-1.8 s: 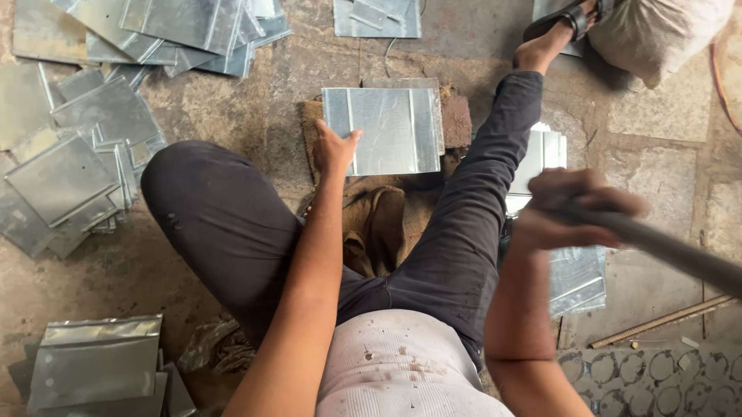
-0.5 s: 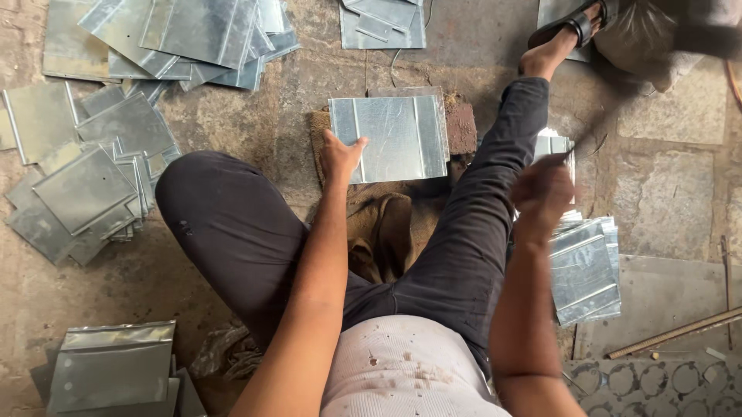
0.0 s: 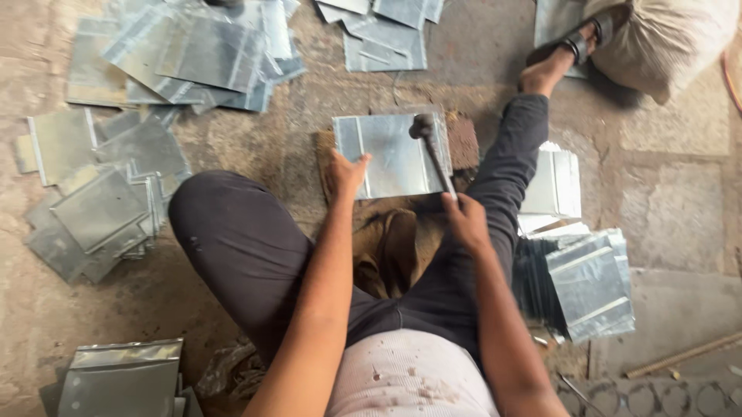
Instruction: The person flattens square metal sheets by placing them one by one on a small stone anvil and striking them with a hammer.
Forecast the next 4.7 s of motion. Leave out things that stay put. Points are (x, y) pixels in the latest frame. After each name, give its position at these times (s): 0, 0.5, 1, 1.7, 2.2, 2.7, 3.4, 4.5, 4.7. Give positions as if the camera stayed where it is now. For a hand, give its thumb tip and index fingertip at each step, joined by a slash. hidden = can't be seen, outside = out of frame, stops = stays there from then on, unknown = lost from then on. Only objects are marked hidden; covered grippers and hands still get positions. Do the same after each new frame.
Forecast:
hammer: (435, 160) (652, 263) (576, 108) (498, 101) (433, 149) (624, 143) (541, 108) (456, 148) (549, 131)
square metal sheet with ridges: (390, 156) (392, 157) (391, 157) (387, 157) (383, 155) (410, 155) (398, 154) (382, 136) (380, 132)
left hand: (370, 155)/(336, 151) (369, 157)/(334, 152) (367, 156)/(332, 150) (366, 156)/(337, 153) (363, 156)/(332, 153) (382, 152)/(352, 147) (373, 153)/(339, 147) (360, 140)/(333, 141) (357, 137)/(331, 138)
right hand: (448, 193)/(450, 200) (542, 221)/(525, 195) (539, 173)/(517, 169) (495, 165)/(479, 182) (443, 176)/(442, 190) (534, 173)/(514, 166) (506, 161)/(482, 170) (459, 188)/(452, 198) (519, 197)/(498, 203)

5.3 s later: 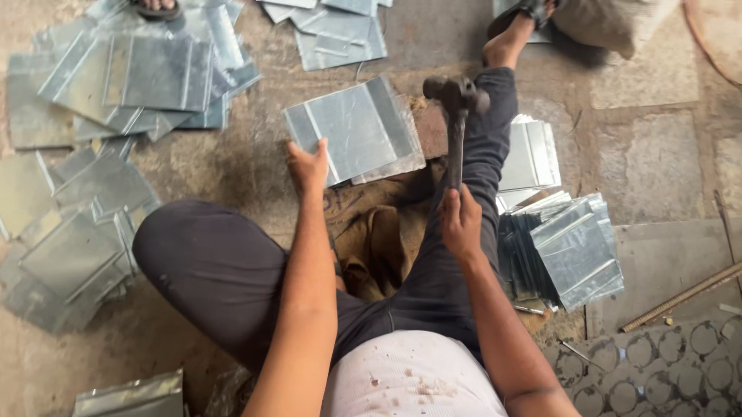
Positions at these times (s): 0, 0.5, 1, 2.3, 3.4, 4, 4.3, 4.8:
hammer: (456, 141) (421, 179) (421, 186) (433, 171) (425, 178) (417, 173) (428, 174) (462, 169)
square metal sheet with ridges: (349, 131) (338, 132) (313, 130) (333, 120) (350, 131) (336, 126) (338, 129) (341, 131)
left hand: (323, 137)/(299, 143) (309, 144)/(290, 151) (292, 155)/(272, 164) (311, 140)/(293, 145) (325, 140)/(287, 113) (312, 141)/(283, 134) stops
right hand: (451, 190)/(443, 202) (431, 214)/(429, 228) (413, 217)/(417, 226) (435, 202)/(425, 217) (421, 208)/(424, 218) (412, 206)/(416, 217) (420, 208)/(425, 218) (447, 202)/(442, 206)

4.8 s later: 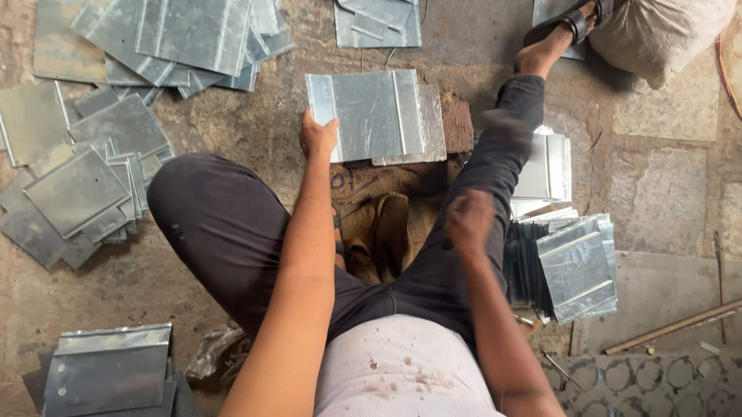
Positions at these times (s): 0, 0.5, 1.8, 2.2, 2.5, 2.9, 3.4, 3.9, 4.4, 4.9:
hammer: (487, 164) (476, 164) (458, 103) (451, 106) (440, 160) (442, 187) (647, 320) (519, 136) (428, 176) (698, 340)
square metal sheet with ridges: (365, 115) (365, 113) (374, 125) (373, 122) (370, 112) (374, 102) (370, 106) (374, 99) (376, 105) (377, 107)
left hand: (335, 121)/(309, 110) (336, 120)/(308, 110) (344, 132)/(318, 118) (343, 125)/(312, 117) (343, 120)/(320, 116) (344, 111)/(322, 109) (351, 115)/(317, 108) (353, 109)/(315, 99) (353, 114)/(320, 104) (354, 114)/(326, 110)
right hand: (468, 195)/(461, 199) (468, 186)/(455, 196) (458, 132)/(455, 141) (452, 131)/(447, 144) (439, 177)/(437, 191) (431, 213)/(438, 210) (570, 257)/(560, 217) (499, 207)/(492, 208) (446, 205)/(441, 214) (596, 262)/(583, 224)

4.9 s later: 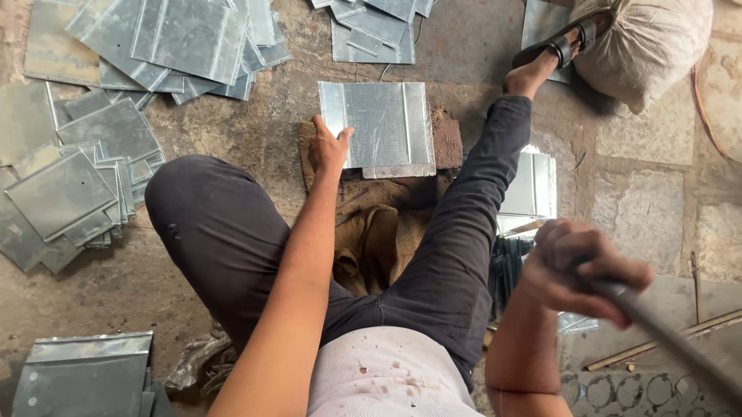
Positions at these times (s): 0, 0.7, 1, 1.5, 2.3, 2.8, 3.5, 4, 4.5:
hammer: (678, 347) (697, 306) (467, 186) (684, 307) (674, 289) (507, 117) (488, 128) (589, 256) (642, 163)
right hand: (587, 276)/(574, 241) (679, 296)/(683, 272) (464, 219)/(456, 214) (624, 293)/(613, 253) (602, 264)/(584, 229) (495, 192)/(485, 182) (473, 193)/(464, 202) (519, 233)/(508, 211) (576, 223)/(551, 204)

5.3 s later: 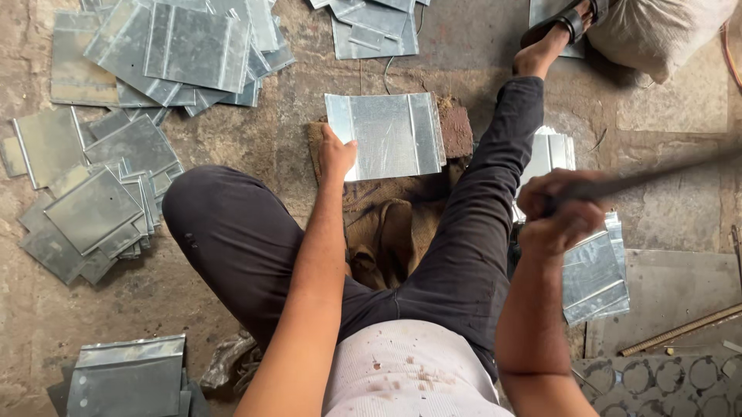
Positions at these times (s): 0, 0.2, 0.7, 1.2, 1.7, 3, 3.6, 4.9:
hammer: (661, 174) (580, 224) (604, 122) (434, 151) (639, 226) (530, 82) (442, 124) (436, 132)
right hand: (573, 208)/(545, 189) (502, 211)/(492, 195) (564, 198)/(534, 191) (441, 187)/(440, 197) (535, 198)/(535, 178) (496, 169)/(496, 156) (449, 174)/(448, 178) (441, 168)/(439, 180)

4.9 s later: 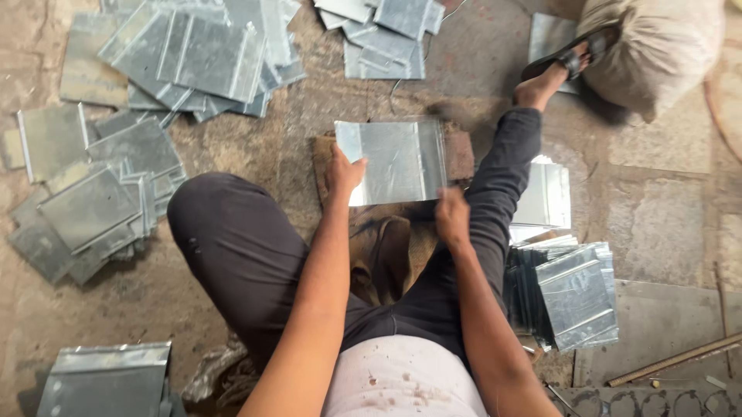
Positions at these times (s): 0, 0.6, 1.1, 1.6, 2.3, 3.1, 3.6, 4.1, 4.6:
hammer: (443, 153) (638, 194) (470, 125) (435, 190) (534, 192) (479, 163) (445, 172) (439, 188) (444, 201)
square metal sheet with ridges: (388, 162) (390, 159) (387, 160) (389, 91) (380, 138) (376, 131) (372, 126) (372, 132) (414, 129)
left hand: (364, 160)/(333, 143) (363, 158)/(335, 143) (361, 156)/(332, 138) (359, 133)/(350, 121) (349, 150)/(324, 136) (346, 145)/(315, 123) (344, 143)/(316, 122) (341, 141)/(314, 120) (369, 149)/(378, 131)
right hand: (445, 187)/(442, 199) (550, 197)/(536, 168) (470, 179)/(458, 190) (429, 223)/(425, 237) (493, 233)/(488, 228) (471, 193)/(454, 193) (445, 199)/(441, 205) (443, 209)/(435, 223) (452, 208)/(436, 226)

